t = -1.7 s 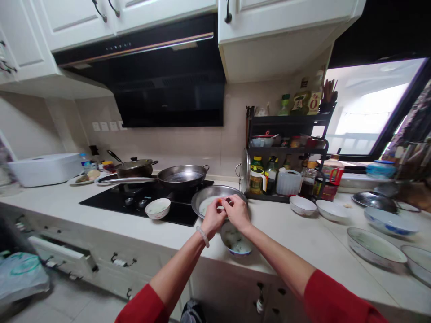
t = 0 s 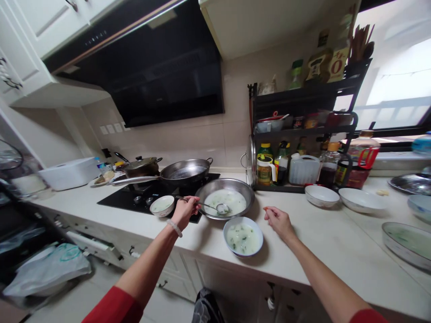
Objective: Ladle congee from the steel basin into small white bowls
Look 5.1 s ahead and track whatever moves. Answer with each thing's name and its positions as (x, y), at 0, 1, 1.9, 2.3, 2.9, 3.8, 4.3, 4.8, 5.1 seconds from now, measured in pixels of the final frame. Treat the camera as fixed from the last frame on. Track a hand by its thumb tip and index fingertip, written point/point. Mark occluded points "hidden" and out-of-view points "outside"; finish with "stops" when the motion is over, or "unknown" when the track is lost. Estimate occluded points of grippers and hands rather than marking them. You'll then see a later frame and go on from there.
steel ladle with brown handle: (205, 205) (209, 208) (218, 225) (218, 222) (203, 206) stops
left hand: (198, 198)/(199, 199) (194, 201)/(197, 200) (209, 228)/(213, 229) (201, 216)/(204, 217) (197, 205)/(200, 203) (194, 204)/(196, 202) stops
right hand: (265, 209)/(264, 211) (256, 228)/(247, 222) stops

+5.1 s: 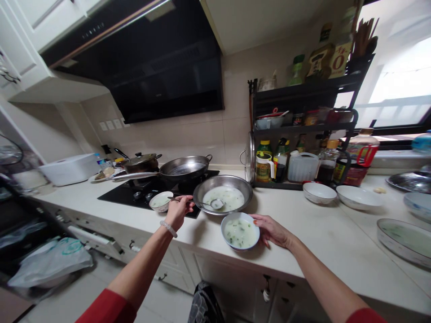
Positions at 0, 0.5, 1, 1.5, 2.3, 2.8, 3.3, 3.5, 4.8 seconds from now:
steel ladle with brown handle: (200, 202) (200, 201) (199, 199) (210, 211) (208, 206) (203, 202) stops
left hand: (190, 197)/(192, 197) (189, 196)/(191, 196) (186, 193)/(189, 193) (196, 203)/(200, 203) (191, 202)/(195, 200) (198, 203)/(202, 201) (192, 199)/(194, 198) stops

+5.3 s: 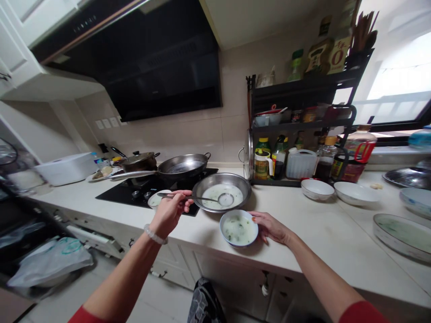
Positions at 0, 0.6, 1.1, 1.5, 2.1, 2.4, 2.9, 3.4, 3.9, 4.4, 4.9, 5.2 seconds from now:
steel ladle with brown handle: (201, 198) (214, 222) (200, 200) (203, 198) (200, 200) (200, 201) (199, 202) (198, 199) (205, 209) (212, 221) (203, 203) (201, 199)
left hand: (187, 194)/(190, 193) (203, 225)/(211, 226) (187, 197)/(190, 196) (200, 198)/(202, 196) (192, 197)/(194, 195) (191, 197)/(192, 197) (189, 198)/(191, 197) (187, 196)/(189, 195) (189, 202)/(195, 201) (200, 222)/(208, 223) (187, 203)/(191, 199) (195, 198)/(197, 195)

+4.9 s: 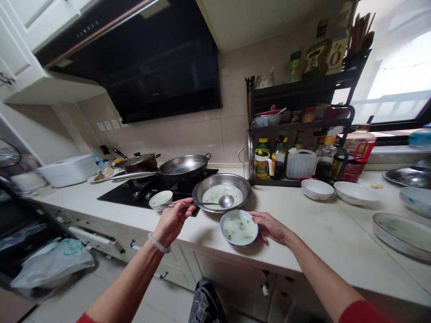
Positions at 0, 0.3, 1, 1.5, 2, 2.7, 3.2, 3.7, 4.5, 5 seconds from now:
steel ladle with brown handle: (203, 204) (201, 199) (201, 201) (201, 202) (200, 202) (201, 200) (211, 215) (210, 216) (204, 199) (206, 201)
left hand: (187, 203)/(191, 200) (195, 198)/(198, 196) (192, 199)/(194, 197) (190, 198)/(192, 197) (190, 198)/(192, 198) (187, 197)/(190, 196) (196, 209)/(201, 208) (198, 216)/(205, 214) (197, 197)/(199, 195) (200, 198)/(202, 197)

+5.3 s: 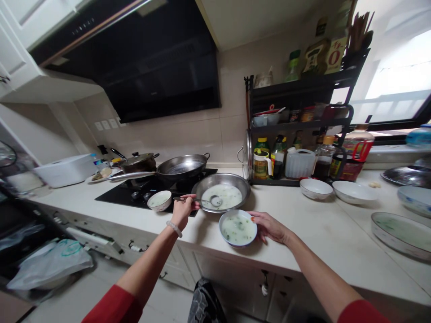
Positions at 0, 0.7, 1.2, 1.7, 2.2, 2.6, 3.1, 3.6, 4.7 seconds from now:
steel ladle with brown handle: (201, 200) (200, 199) (200, 201) (201, 201) (212, 217) (211, 216) (199, 200) (202, 203) (198, 202)
left hand: (193, 199)/(195, 196) (192, 198)/(194, 195) (190, 198)/(192, 197) (187, 198)/(191, 197) (199, 213)/(204, 213) (198, 213)/(203, 213) (190, 199)/(192, 196) (196, 201)/(198, 199) (188, 200)/(189, 198)

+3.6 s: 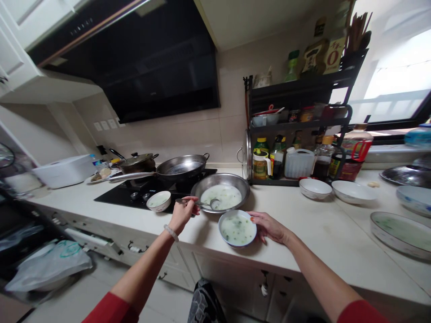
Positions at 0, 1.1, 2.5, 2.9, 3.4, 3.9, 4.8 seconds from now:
steel ladle with brown handle: (201, 204) (198, 203) (209, 216) (200, 203) stops
left hand: (196, 202)/(198, 199) (187, 200)/(189, 198) (195, 214)/(200, 214) (190, 201)/(192, 199) (199, 202)/(201, 200) (192, 200)/(193, 198) (189, 201)/(192, 198)

